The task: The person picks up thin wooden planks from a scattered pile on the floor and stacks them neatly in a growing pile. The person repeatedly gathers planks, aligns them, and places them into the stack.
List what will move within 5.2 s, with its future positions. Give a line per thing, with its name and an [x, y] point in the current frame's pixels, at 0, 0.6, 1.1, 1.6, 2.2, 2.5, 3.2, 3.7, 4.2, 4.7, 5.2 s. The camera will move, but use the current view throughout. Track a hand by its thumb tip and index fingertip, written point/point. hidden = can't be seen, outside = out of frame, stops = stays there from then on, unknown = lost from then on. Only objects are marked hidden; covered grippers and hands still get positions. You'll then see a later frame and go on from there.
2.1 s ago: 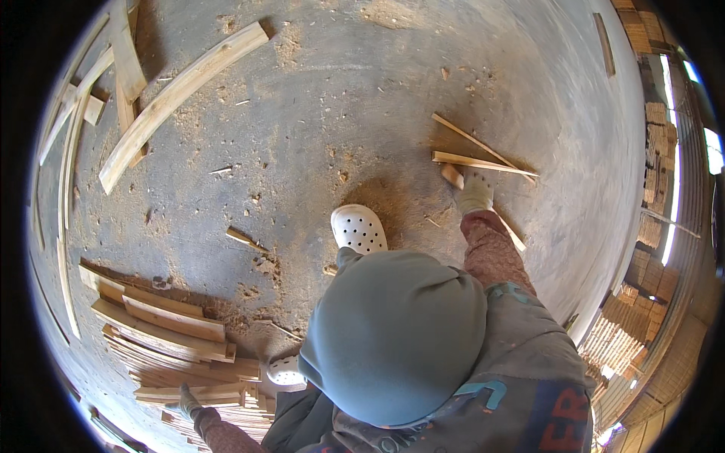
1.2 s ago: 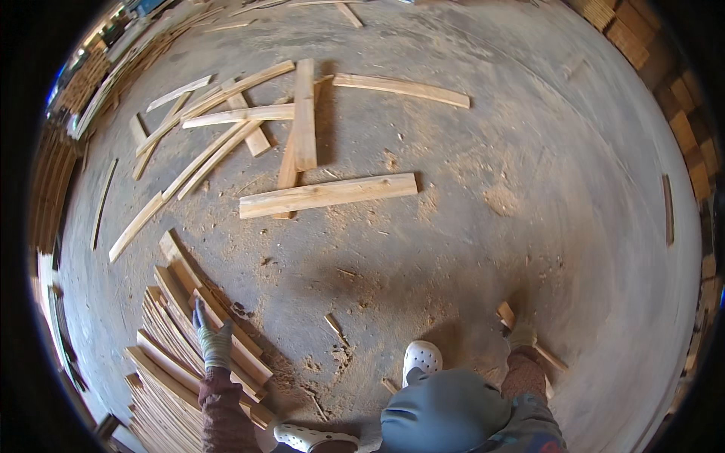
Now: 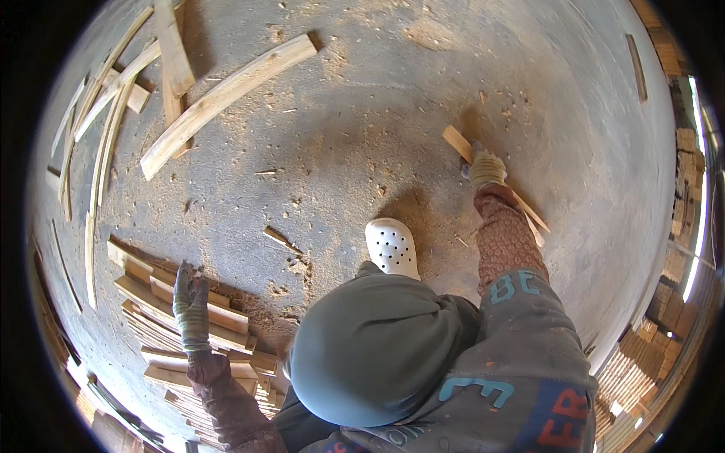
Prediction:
bunch of thin wood strips: [494, 179] [245, 184] [117, 294] [73, 315] [88, 92] hidden hidden hidden hidden hidden hidden
long wooden plank: [116, 86] [116, 86] [116, 86] [116, 86] [116, 86] [116, 86] [99, 139] [137, 160] [108, 174] hidden hidden
pair of narrow wooden planks: [108, 142] [108, 142] [108, 142] [108, 142] [108, 142] [108, 142] [108, 142] [116, 135] [105, 163] hidden hidden
left hand: [203, 281]/[189, 263] [197, 242]/[221, 235] [95, 283]/[94, 273] [62, 317]/[62, 296] [138, 230]/[144, 226] [158, 184]/[158, 184] [147, 115]/[148, 125] [136, 146]/[144, 148] [110, 156]/[132, 143] [175, 133]/[152, 155] unknown
right hand: [466, 169]/[475, 149] [230, 195]/[192, 208] [135, 335]/[107, 335] [96, 341]/[107, 319] [107, 101]/[113, 93] unknown

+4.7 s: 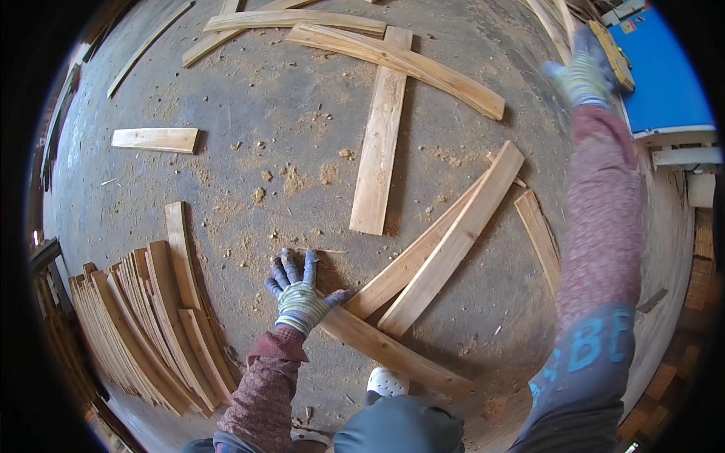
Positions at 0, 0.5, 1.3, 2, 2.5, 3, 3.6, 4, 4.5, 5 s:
wide wooden plank: [381, 130] [381, 130] [382, 248] [295, 305] hidden hidden hidden hidden hidden hidden
thin wooden slat: [379, 50] [371, 69] [273, 431] [238, 368] hidden hidden hidden hidden hidden hidden
flat wooden plank: [453, 238] [453, 238] [453, 238] [453, 238] [453, 238] [469, 243] [549, 231] [541, 234] [483, 290] [402, 316]
brown wooden plank: [413, 254] [413, 254] [413, 254] [413, 254] [413, 254] [413, 254] [413, 254] [413, 254] [413, 254] [409, 319]
broad wooden plank: [387, 351] [387, 351] [387, 351] [387, 351] [387, 351] [373, 333] [400, 283] [388, 281] [392, 276] [395, 308]
slim wooden plank: [540, 240] [540, 240] [540, 240] [540, 240] [540, 240] [540, 240] [540, 240] [529, 221] [495, 269] [419, 303]
right hand: [547, 70]/[570, 33] [414, 114]/[424, 105] [442, 257]/[396, 240] [327, 356]/[327, 321] [614, 139]/[639, 113] [444, 229]/[497, 210] [548, 282]/[566, 260] [533, 272]/[557, 247] [491, 262]/[495, 252] [411, 286]/[404, 271]

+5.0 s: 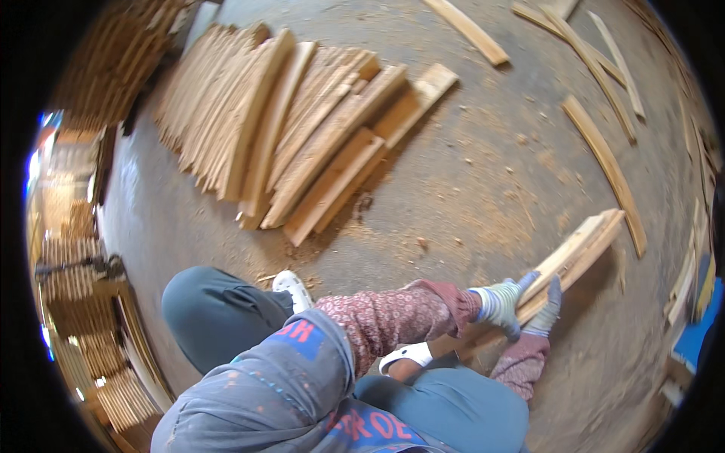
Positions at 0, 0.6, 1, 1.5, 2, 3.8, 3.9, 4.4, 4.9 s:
flat wooden plank: [544, 289] [484, 177] [364, 127] [268, 112] [265, 116] hidden hidden hidden hidden
brown wooden plank: [538, 297] [494, 155] [379, 114] [284, 107] [257, 118] hidden hidden hidden hidden
broad wooden plank: [532, 283] [478, 171] [353, 116] [264, 114] [252, 121] hidden hidden hidden hidden
slim wooden plank: [549, 292] [486, 176] [367, 125] [272, 110] [269, 114] hidden hidden hidden hidden
pale wooden plank: [467, 28] [467, 28] [467, 28] [467, 28] [467, 28] [465, 29] [470, 30] [492, 38] [484, 15]
bundle of wooden planks: [263, 122] [263, 122] [261, 105] [238, 121] [241, 127] hidden hidden hidden hidden
light wooden plank: [595, 70] [595, 70] [595, 70] [595, 70] [595, 70] [544, 6] [541, 5] [496, 42] [493, 17]
reddish wooden plank: [566, 40] [566, 40] [566, 40] [566, 40] [566, 40] [536, 15] [533, 14] [504, 42] [502, 19]
left hand: [515, 335]/[533, 271] [281, 160]/[265, 102] [268, 151]/[250, 112] [242, 144]/[234, 138] [259, 157]/[232, 140] [487, 69]/[463, 60] [492, 71]/[469, 62] [530, 103]/[487, 75] [506, 59]/[471, 39]
right hand: [558, 277]/[544, 269] [501, 176]/[508, 158] [357, 93]/[384, 91] [238, 100]/[277, 89] [284, 101]/[314, 80] [573, 58]/[569, 34] [569, 58]/[566, 34] [557, 94]/[563, 82] [607, 196]/[623, 183]

